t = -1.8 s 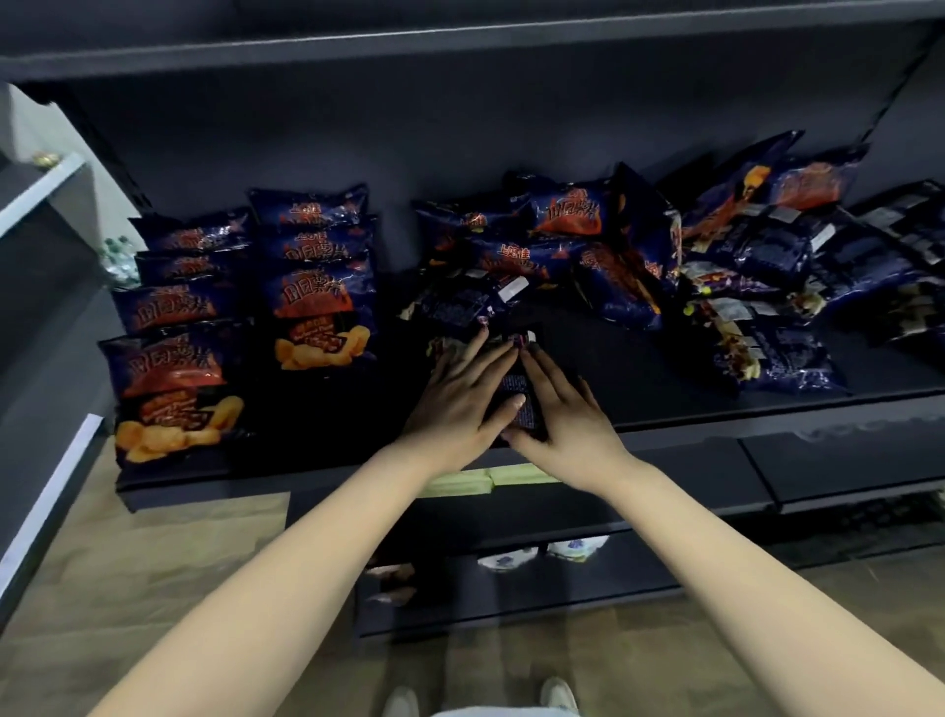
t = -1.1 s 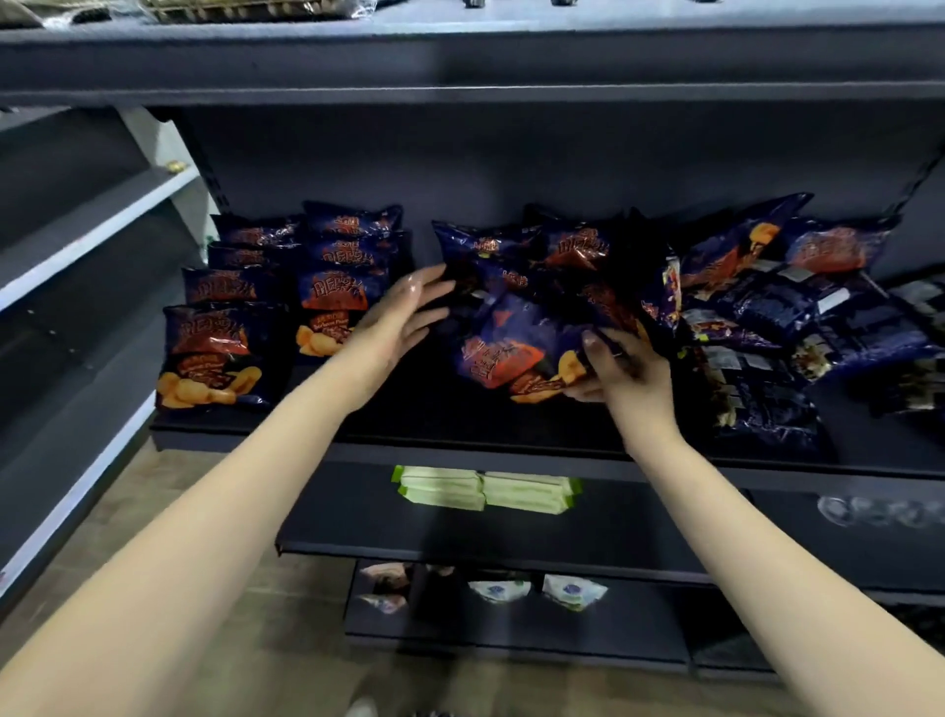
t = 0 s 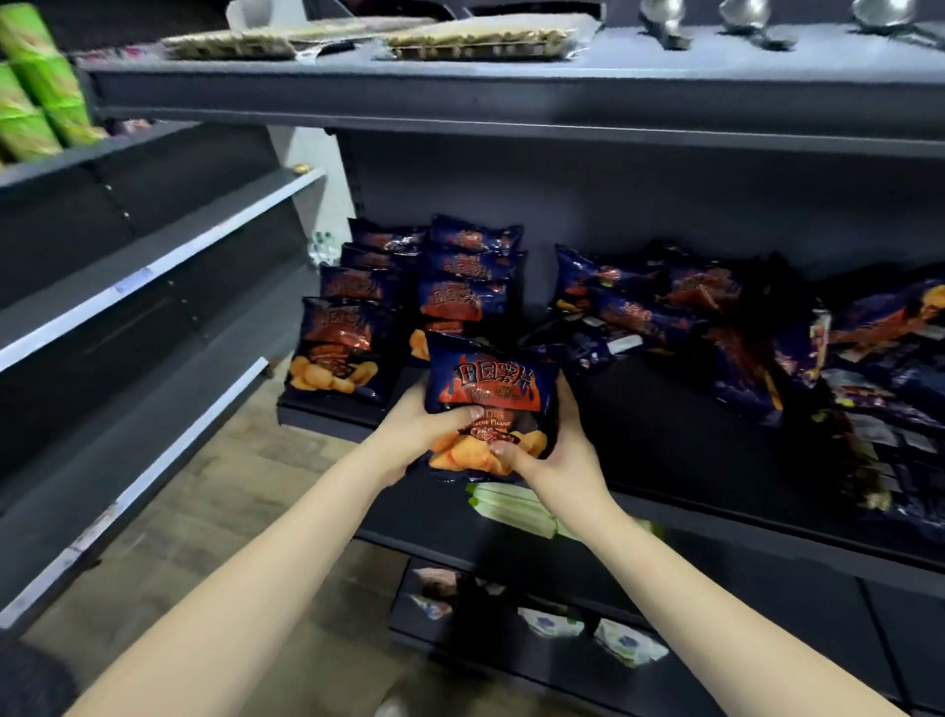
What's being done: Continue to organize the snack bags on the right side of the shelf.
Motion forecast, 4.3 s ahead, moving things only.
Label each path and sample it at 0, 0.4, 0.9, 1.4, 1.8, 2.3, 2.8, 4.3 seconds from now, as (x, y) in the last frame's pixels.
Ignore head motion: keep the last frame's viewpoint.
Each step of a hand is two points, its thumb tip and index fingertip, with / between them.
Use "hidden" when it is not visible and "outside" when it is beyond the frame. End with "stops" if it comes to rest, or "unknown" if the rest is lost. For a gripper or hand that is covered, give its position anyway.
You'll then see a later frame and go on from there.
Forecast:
dark blue chip bag: (490, 407) (450, 359) (442, 362) (438, 361) (437, 359) (438, 360) (425, 365) (425, 365)
dark blue chip bag: (890, 473) (890, 473) (890, 473) (890, 473) (890, 473) (890, 473) (890, 473) (871, 476)
left hand: (482, 414)/(473, 381) (442, 380)/(390, 300) (427, 371)/(391, 303) (422, 370)/(393, 306) (421, 371)/(393, 305) (411, 369)/(405, 313) (527, 346)/(533, 288) (899, 524)/(883, 419)
right hand: (491, 444)/(551, 366) (444, 389)/(500, 325) (434, 378)/(489, 333) (436, 381)/(469, 322) (430, 377)/(454, 324) (441, 378)/(465, 324) (547, 372)/(570, 322) (923, 494)/(922, 447)

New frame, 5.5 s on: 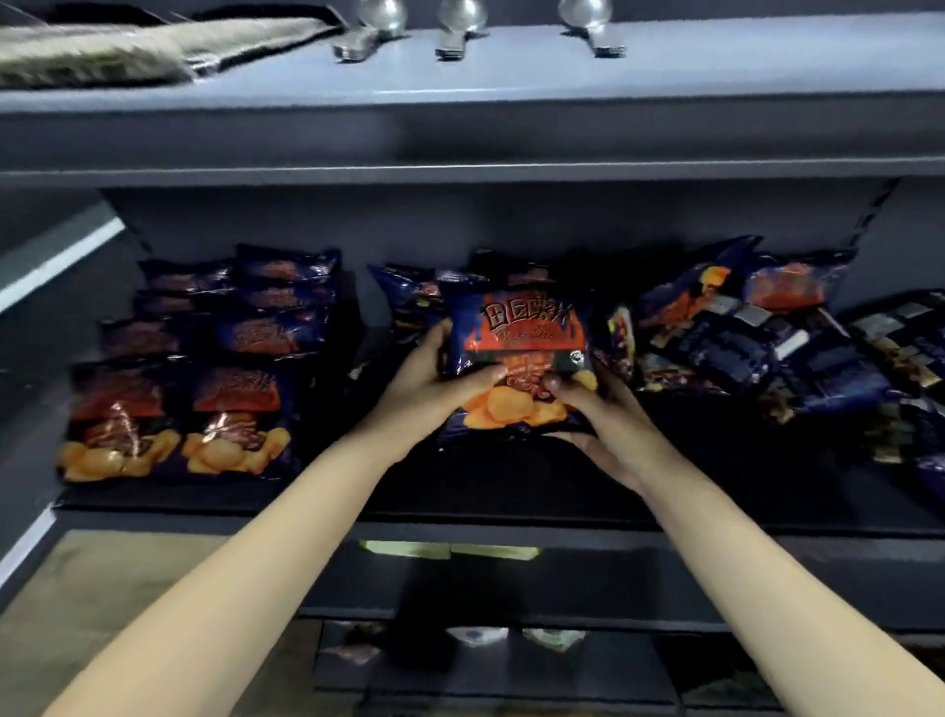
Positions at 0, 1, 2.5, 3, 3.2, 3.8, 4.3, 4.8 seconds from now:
dark blue chip bag: (517, 359) (271, 299) (405, 355) (398, 311) (393, 316) (372, 308) stops
dark blue chip bag: (558, 369) (558, 369) (558, 369) (558, 369) (558, 369) (558, 369) (673, 384) (675, 408)
dark blue chip bag: hidden (452, 319) (522, 342) stops
dark blue chip bag: (421, 290) (415, 282) (536, 290) stops
dark blue chip bag: (520, 271) (527, 293) (622, 305) stops
left hand: (491, 376)/(481, 324) (259, 311)/(242, 272) (385, 353)/(382, 317) (406, 417)/(390, 369) (408, 424)/(404, 379) (415, 419)/(417, 378) (626, 388)/(654, 317) (660, 441)/(690, 418)
right hand: (532, 383)/(539, 351) (359, 368)/(365, 302) (423, 380)/(430, 342) (407, 325)/(432, 292) (401, 328)/(429, 303) (421, 333)/(446, 288) (648, 400)/(663, 348) (653, 463)/(694, 411)

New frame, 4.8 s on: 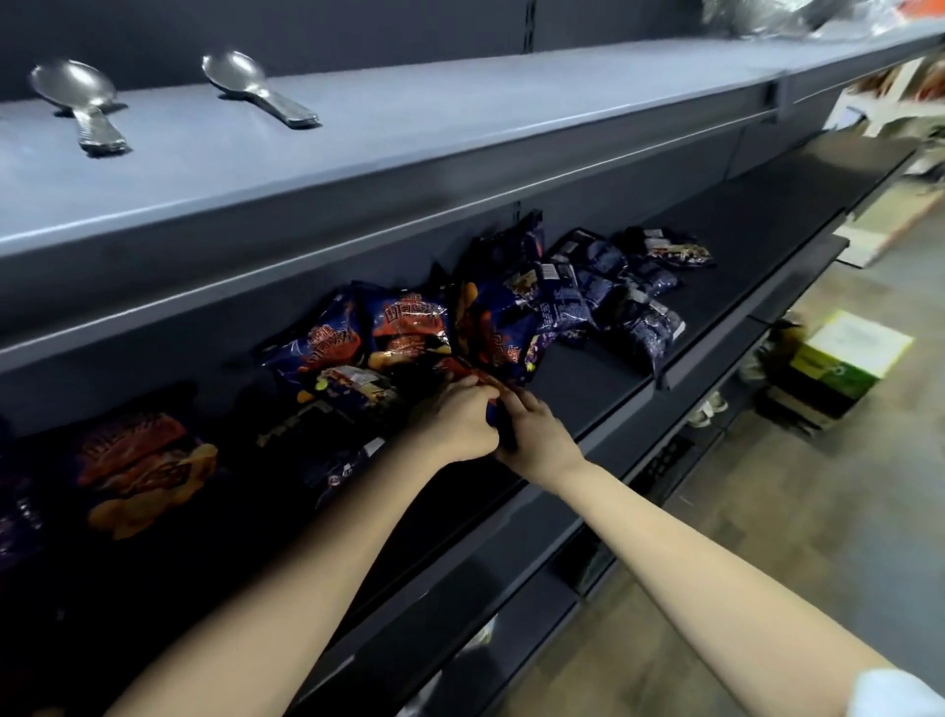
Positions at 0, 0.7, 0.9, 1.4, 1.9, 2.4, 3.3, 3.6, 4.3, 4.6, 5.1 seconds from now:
dark blue chip bag: (480, 387) (425, 335) (355, 384) (125, 504) (190, 481) (158, 503) (133, 501) (125, 505) (134, 491) stops
dark blue chip bag: (351, 392) (351, 392) (351, 392) (351, 392) (351, 392) (351, 392) (351, 392) (351, 392) (351, 392) (351, 392) (392, 407)
left hand: (490, 422)/(498, 391) (343, 341)/(271, 302) (344, 459)/(274, 369) (139, 544)/(129, 513) (200, 554)/(200, 549) (217, 585)/(168, 532) (240, 568)/(148, 545) (240, 573)/(152, 549) (252, 590)/(195, 534) (331, 491)/(274, 426) (380, 390)/(313, 377)
right hand: (491, 441)/(496, 383) (446, 346)/(443, 324) (377, 384)/(365, 365) (229, 458)/(224, 435) (243, 487)/(226, 479) (214, 494)/(198, 458) (191, 541)/(176, 461) (201, 546)/(179, 465) (222, 530)/(193, 477) (351, 427)/(343, 374) (411, 465)/(395, 397)

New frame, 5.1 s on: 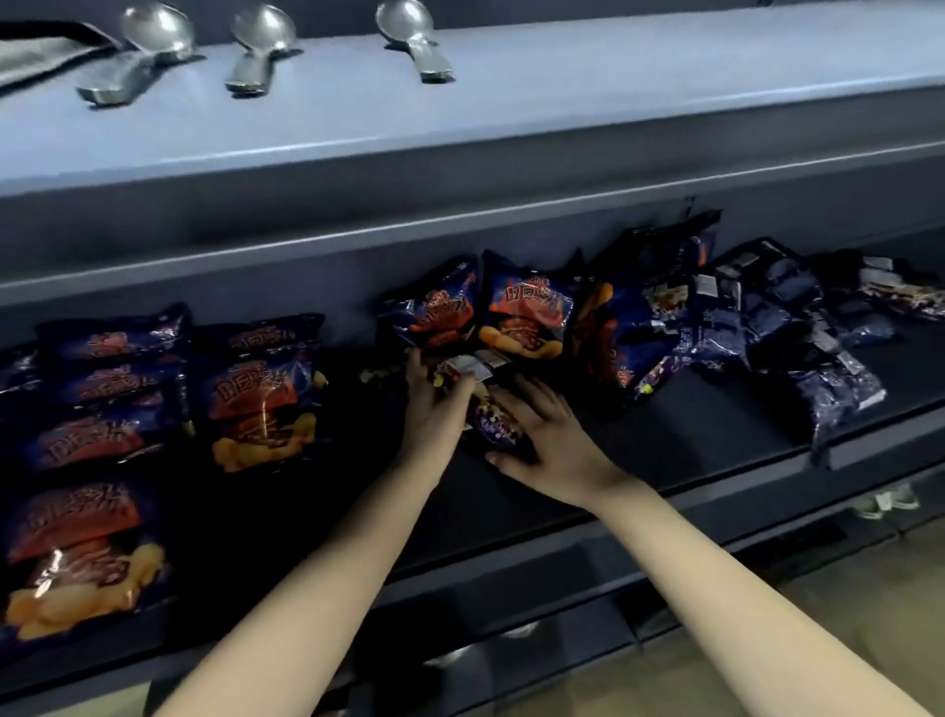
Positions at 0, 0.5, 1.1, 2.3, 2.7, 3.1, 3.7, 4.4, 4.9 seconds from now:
dark blue chip bag: (480, 392) (514, 405) (513, 389) (365, 452) (304, 457) (306, 440) (285, 488) (261, 465) (255, 455)
left hand: (475, 371)/(420, 339) (473, 393)/(434, 367) (461, 375)/(425, 335) (281, 446)/(240, 408) (215, 447)/(181, 405) (173, 442)/(181, 420) (274, 496)/(256, 461) (285, 516)/(186, 466) (290, 517)/(201, 475)
right hand: (485, 455)/(490, 380) (515, 495)/(504, 415) (594, 411)/(568, 356) (410, 466)/(376, 391) (352, 478)/(322, 399) (329, 448)/(325, 420) (332, 510)/(320, 519) (292, 497)/(311, 430) (300, 492)/(330, 414)

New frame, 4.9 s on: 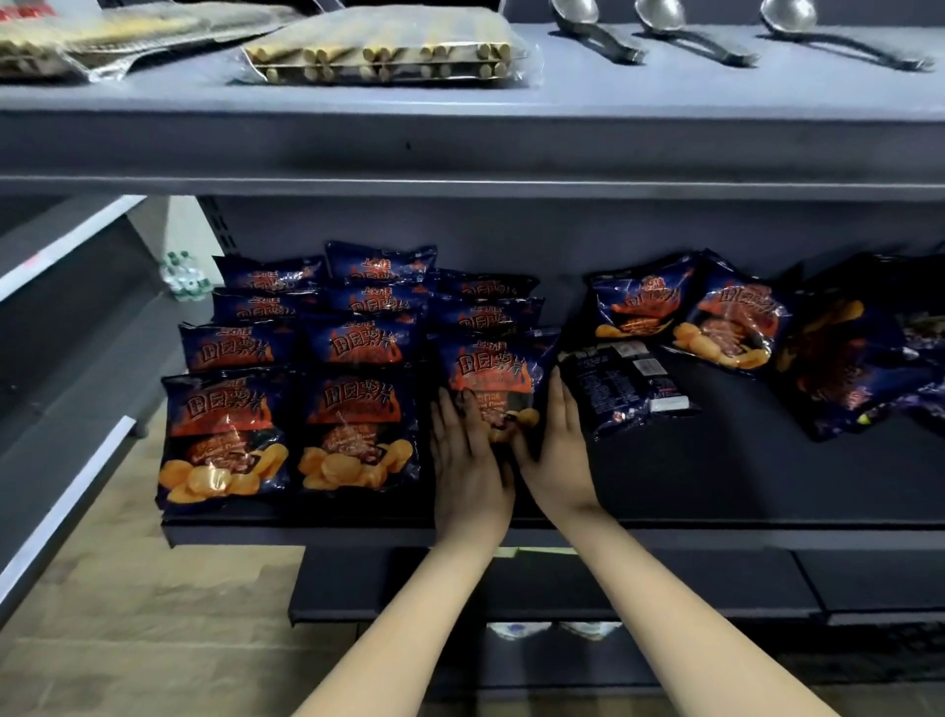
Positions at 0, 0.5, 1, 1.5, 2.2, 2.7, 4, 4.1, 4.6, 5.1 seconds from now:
dark blue chip bag: (495, 384) (492, 379) (493, 384) (514, 356) stops
dark blue chip bag: (623, 384) (623, 384) (623, 384) (615, 385) (601, 380) (593, 386) (468, 391) (473, 400) (508, 408) (513, 421)
left hand: (504, 446)/(452, 389) (503, 456)/(484, 389) (519, 459)/(526, 392) (657, 422)/(634, 354) (643, 424)/(633, 367) (645, 370)/(631, 355) (477, 396)/(440, 390) (476, 400)/(445, 399) (497, 416)/(457, 385) (501, 461)/(445, 384)
right hand: (514, 427)/(554, 366) (518, 431)/(537, 373) (572, 416)/(589, 373) (666, 408)/(667, 349) (669, 420)/(668, 358) (714, 412)/(709, 336) (577, 367)/(567, 335) (545, 428)/(539, 383) (524, 459)/(533, 436) (523, 481)/(576, 409)

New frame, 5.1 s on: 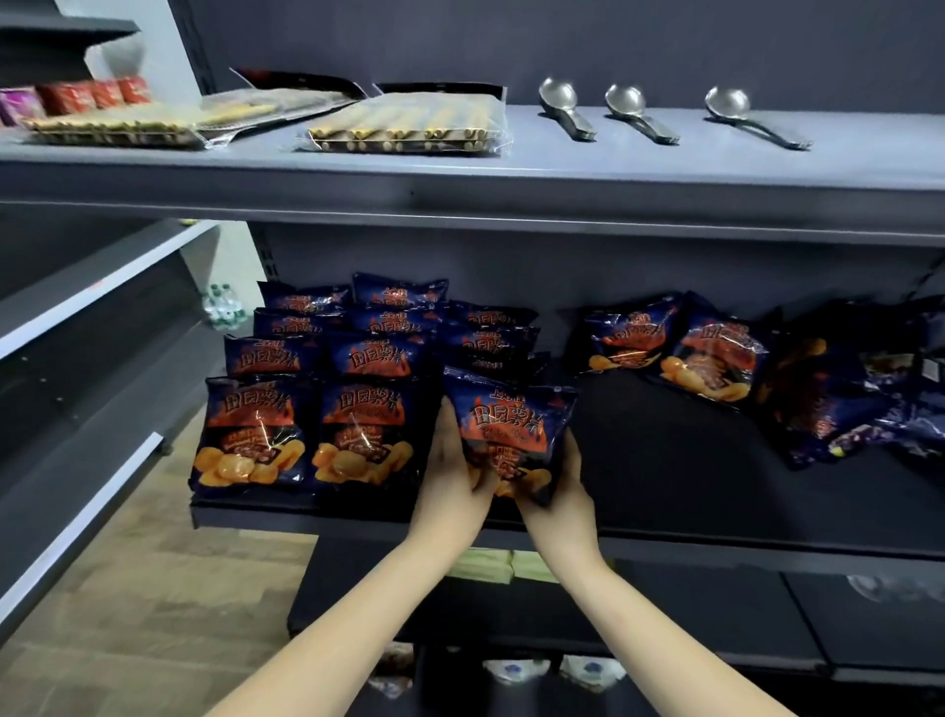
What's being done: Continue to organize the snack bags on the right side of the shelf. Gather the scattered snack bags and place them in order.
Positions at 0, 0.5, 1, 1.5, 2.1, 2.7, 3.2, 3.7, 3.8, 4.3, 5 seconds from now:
dark blue chip bag: (820, 399) (820, 399) (820, 399) (820, 399) (820, 399) (820, 399) (823, 367) (806, 386) (803, 387) (797, 380) (646, 391)
left hand: (490, 464)/(444, 391) (487, 472)/(475, 393) (487, 458)/(471, 403) (481, 463)/(462, 415) (530, 430)/(503, 364) (770, 390)/(750, 332) (902, 416)/(854, 339) (877, 422)/(810, 349) (873, 424)/(808, 350) (843, 416)/(803, 339) (672, 374)/(660, 347)
right hand: (510, 484)/(561, 422) (509, 483)/(551, 406) (496, 483)/(535, 409) (496, 490)/(523, 407) (550, 460)/(580, 400) (800, 392)/(838, 338) (908, 412)/outside (885, 434)/(892, 378) (882, 434)/(886, 381) (867, 428)/(877, 378) (754, 434)/(749, 351)

